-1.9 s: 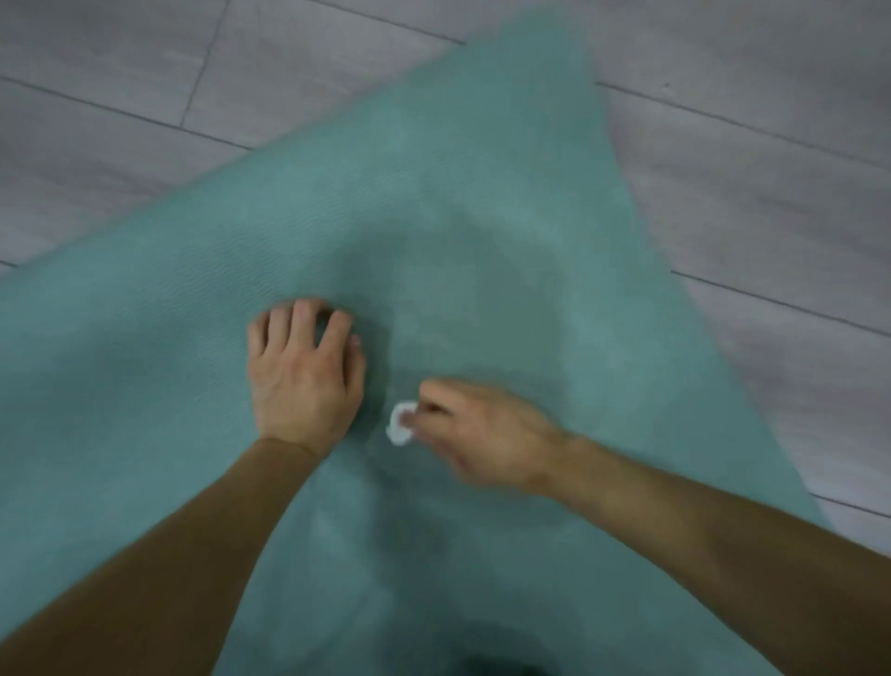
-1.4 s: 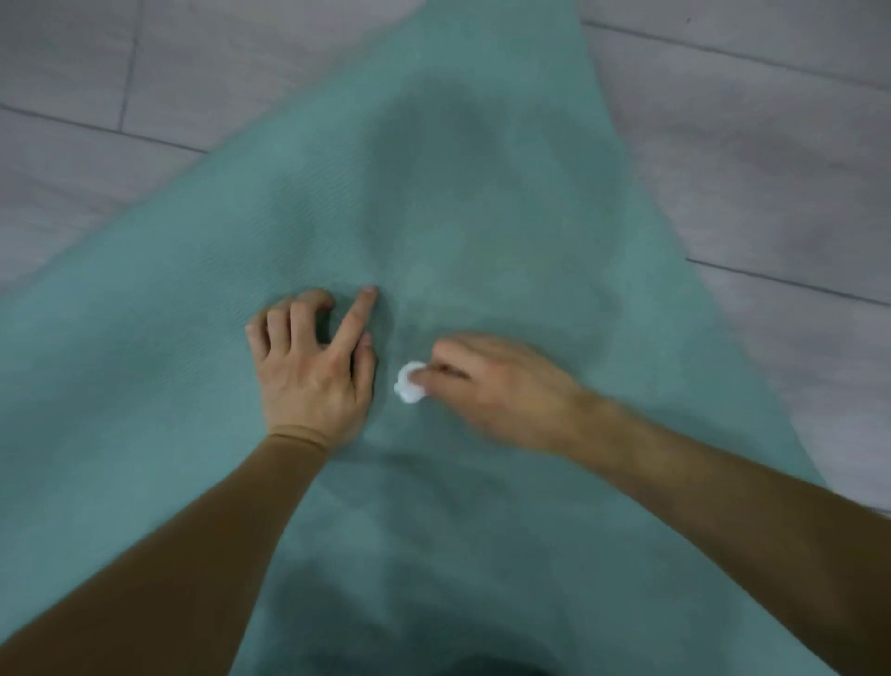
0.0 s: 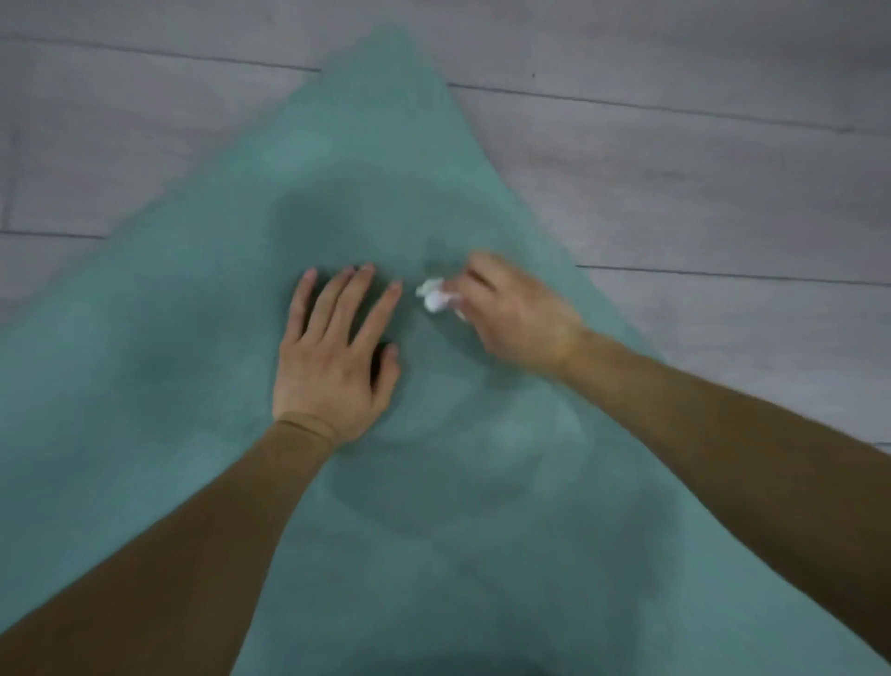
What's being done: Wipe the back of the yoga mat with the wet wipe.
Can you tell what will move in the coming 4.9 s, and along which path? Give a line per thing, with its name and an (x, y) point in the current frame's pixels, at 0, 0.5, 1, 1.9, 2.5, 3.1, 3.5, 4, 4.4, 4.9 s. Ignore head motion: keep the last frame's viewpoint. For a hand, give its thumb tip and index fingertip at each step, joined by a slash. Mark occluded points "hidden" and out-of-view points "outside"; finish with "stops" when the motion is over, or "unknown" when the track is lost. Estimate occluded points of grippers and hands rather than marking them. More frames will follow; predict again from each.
crumpled white wet wipe: (436, 295) (460, 201) (484, 180) (452, 181) (392, 214) (346, 240) (371, 225) (391, 210) (371, 94) (333, 170)
left hand: (388, 336)/(377, 277) (381, 343)/(375, 286) (380, 344)/(374, 292) (384, 346)/(381, 288) (265, 481)/(339, 309) (261, 487)/(343, 312) (281, 305)/(160, 192) (306, 292)/(233, 164) (303, 315)/(227, 179) (304, 319)/(226, 181)
right hand: (458, 295)/(445, 287) (484, 201)/(478, 195) (506, 186)/(499, 175) (463, 190)/(456, 177) (408, 234)/(392, 206) (364, 251)/(359, 224) (384, 237)/(390, 202) (393, 224)/(399, 203) (381, 113)/(373, 90) (342, 170)/(327, 158)

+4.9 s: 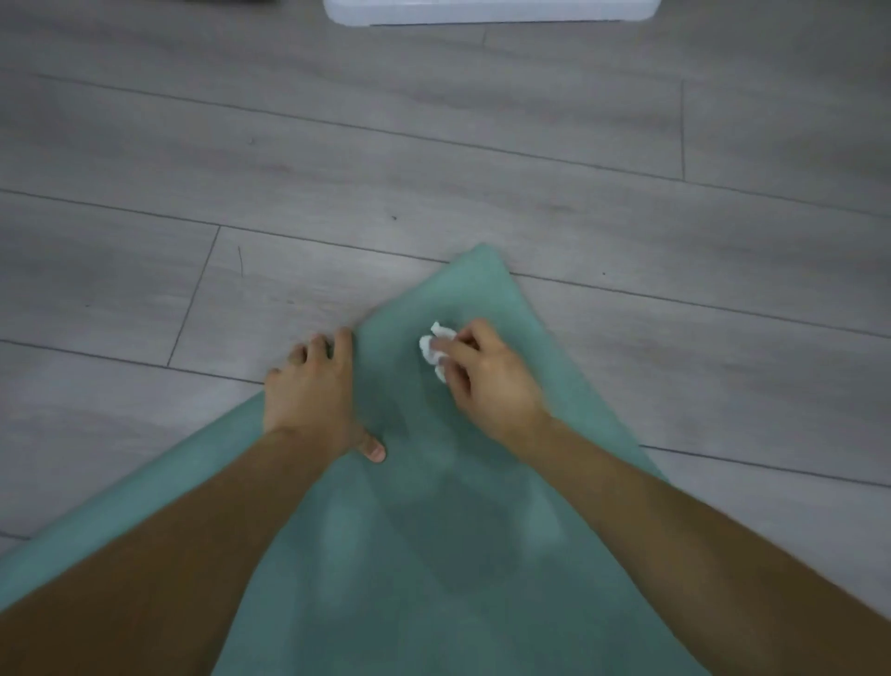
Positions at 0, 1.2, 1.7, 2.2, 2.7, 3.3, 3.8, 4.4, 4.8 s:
crumpled white wet wipe: (436, 348) (411, 276) (268, 432) (437, 327) (506, 302) (397, 380) (386, 335) (169, 621) (139, 494)
left hand: (391, 472)/(345, 343) (289, 542)/(251, 402) (293, 539)/(241, 408) (293, 539)/(244, 411) (291, 546)/(241, 424) (290, 547)/(239, 418) (293, 536)/(244, 409) (161, 659)/(86, 511) (165, 656)/(93, 511)
right hand: (444, 351)/(432, 337) (419, 284)/(418, 273) (297, 440)/(273, 421) (436, 332)/(436, 320) (517, 317)/(519, 304) (402, 394)/(404, 390) (402, 342)/(393, 329) (184, 625)/(168, 614) (162, 493)/(148, 484)

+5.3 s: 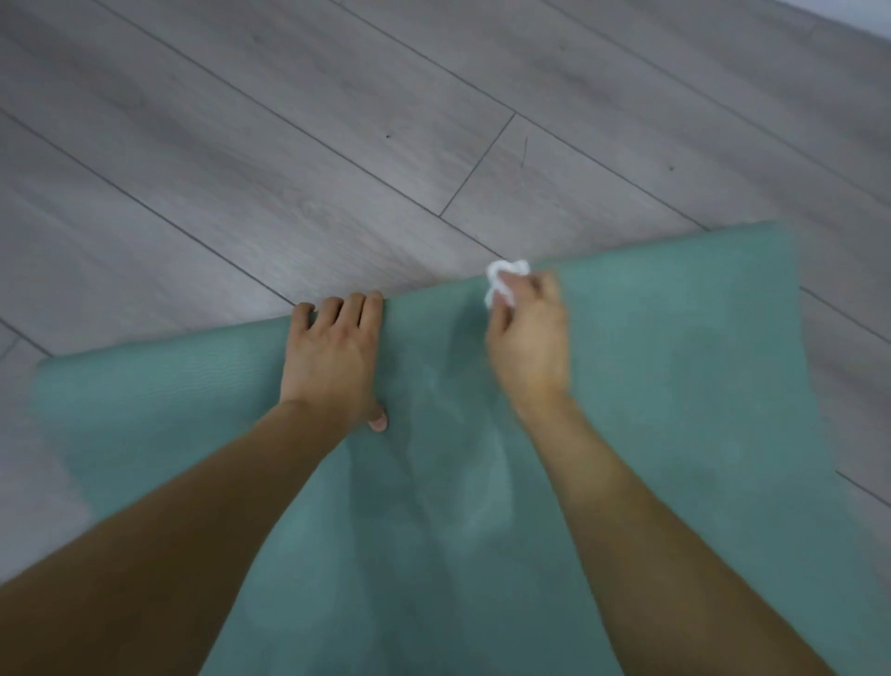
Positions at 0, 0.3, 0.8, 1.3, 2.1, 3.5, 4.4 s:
crumpled white wet wipe: (504, 280) (491, 306) (355, 410) (490, 299) (246, 361) (376, 404) (236, 419)
left hand: (386, 441)/(371, 307) (359, 463)/(348, 295) (288, 475)/(286, 314) (293, 473)/(286, 317) (239, 493)/(216, 327) (246, 487)/(222, 323) (192, 494)/(142, 333)
right hand: (506, 298)/(505, 277) (497, 330)/(502, 312) (379, 408)/(362, 396) (496, 319)/(508, 298) (276, 380)/(255, 360) (379, 429)/(366, 404) (257, 422)/(246, 409)

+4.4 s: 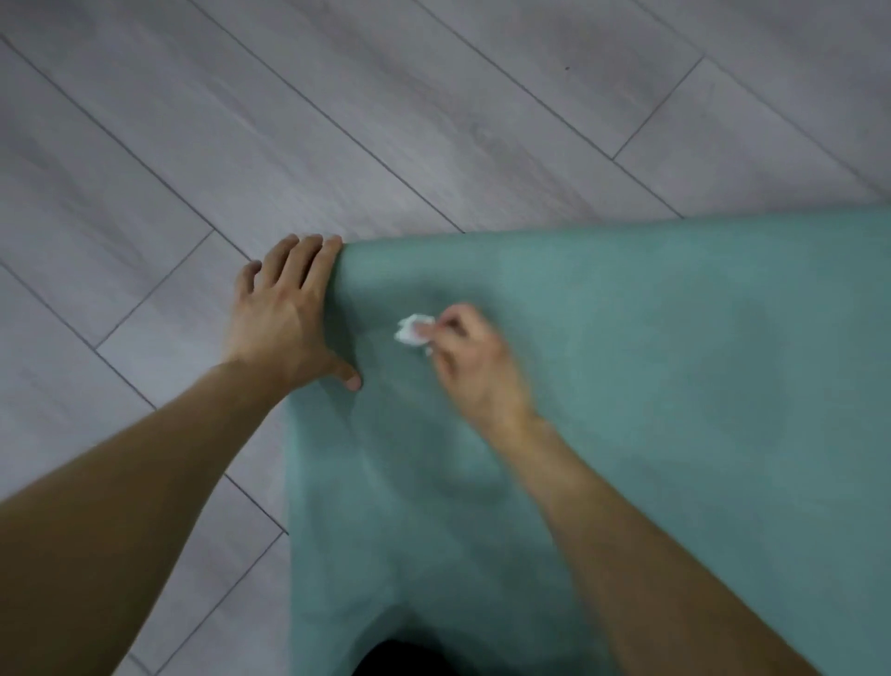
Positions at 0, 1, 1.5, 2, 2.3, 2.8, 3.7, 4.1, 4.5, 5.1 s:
crumpled white wet wipe: (415, 332) (430, 229) (346, 354) (282, 369) (255, 353) (323, 256) (376, 296) (655, 378) (830, 540) (801, 530)
left hand: (365, 394)/(334, 239) (359, 392)/(319, 254) (365, 377)/(251, 299) (347, 429)/(277, 403) (356, 428)/(286, 398) (356, 427)/(272, 343) (351, 431)/(283, 371) (447, 464)/(475, 408) (637, 541)/(751, 434) (660, 560)/(733, 433)
right hand: (438, 336)/(421, 324) (442, 216)/(446, 218) (374, 363)/(347, 349) (306, 392)/(281, 383) (264, 350)/(268, 357) (347, 263)/(327, 255) (389, 324)/(365, 304) (668, 405)/(657, 387) (831, 564)/(839, 549) (794, 550)/(809, 537)

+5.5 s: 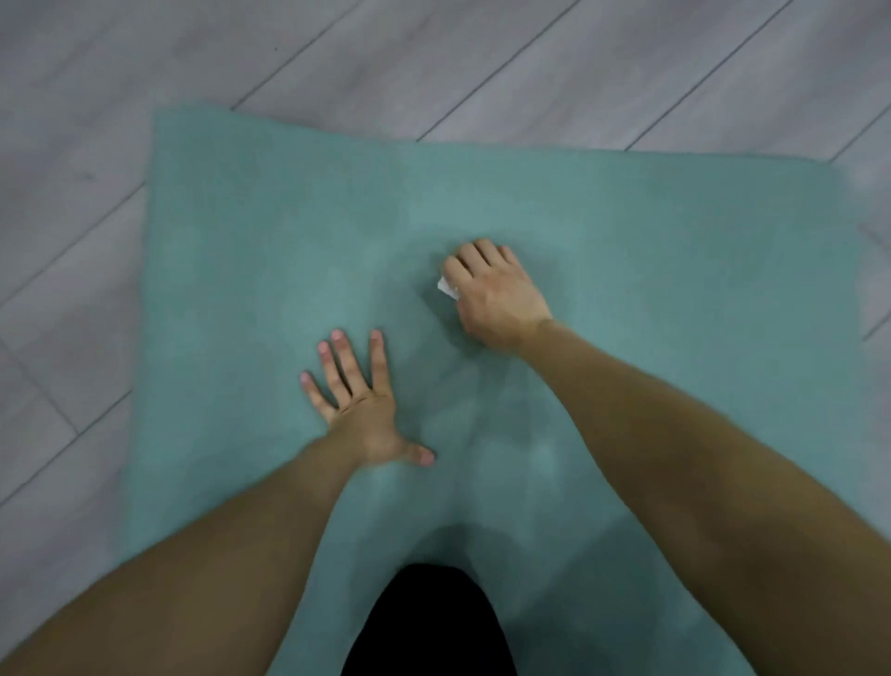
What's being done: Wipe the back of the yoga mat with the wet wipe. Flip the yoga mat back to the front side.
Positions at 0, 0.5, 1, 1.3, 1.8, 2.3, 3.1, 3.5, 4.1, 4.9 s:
green yoga mat: (480, 418) (480, 418) (480, 418) (507, 417) (473, 386) (596, 391) outside outside outside outside
crumpled white wet wipe: (447, 286) (665, 559) (807, 672) outside outside hidden hidden hidden outside hidden
left hand: (445, 459)/(365, 331) (428, 443)/(428, 355) outside/(714, 672) (725, 645)/(752, 626) (861, 603)/(865, 578) unknown
right hand: (463, 292)/(460, 280) (649, 543)/(674, 585) (766, 660)/(842, 659) outside outside/(866, 671) unknown

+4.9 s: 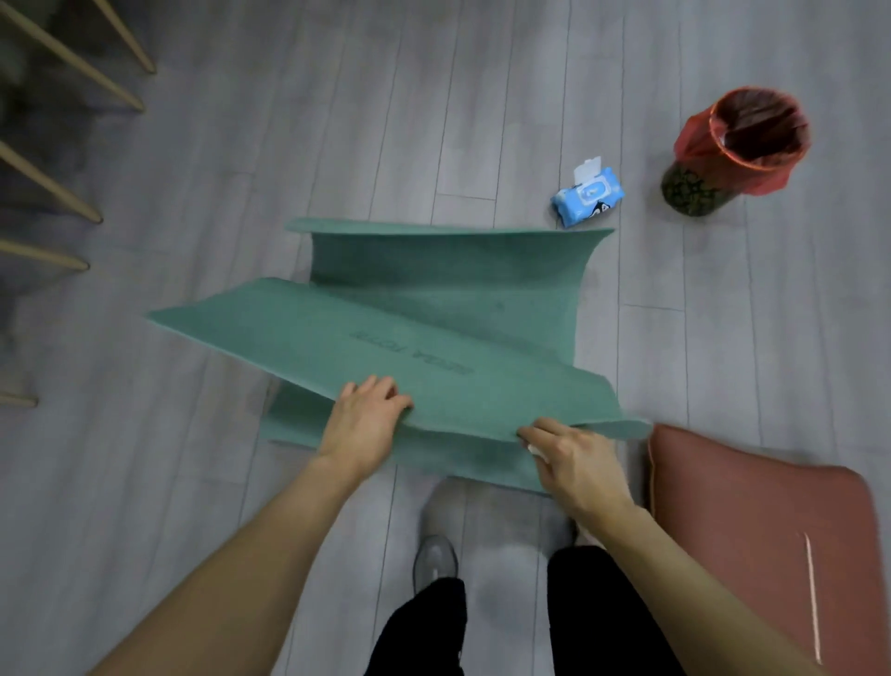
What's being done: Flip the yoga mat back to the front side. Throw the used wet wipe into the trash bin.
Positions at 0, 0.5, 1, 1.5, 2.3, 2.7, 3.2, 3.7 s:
green yoga mat: (425, 342) (411, 508) outside (396, 399) stops
crumpled white wet wipe: (536, 450) outside outside outside hidden hidden hidden outside
left hand: (384, 424)/(409, 408) outside outside outside unknown
right hand: (534, 449)/(524, 441) outside outside outside unknown

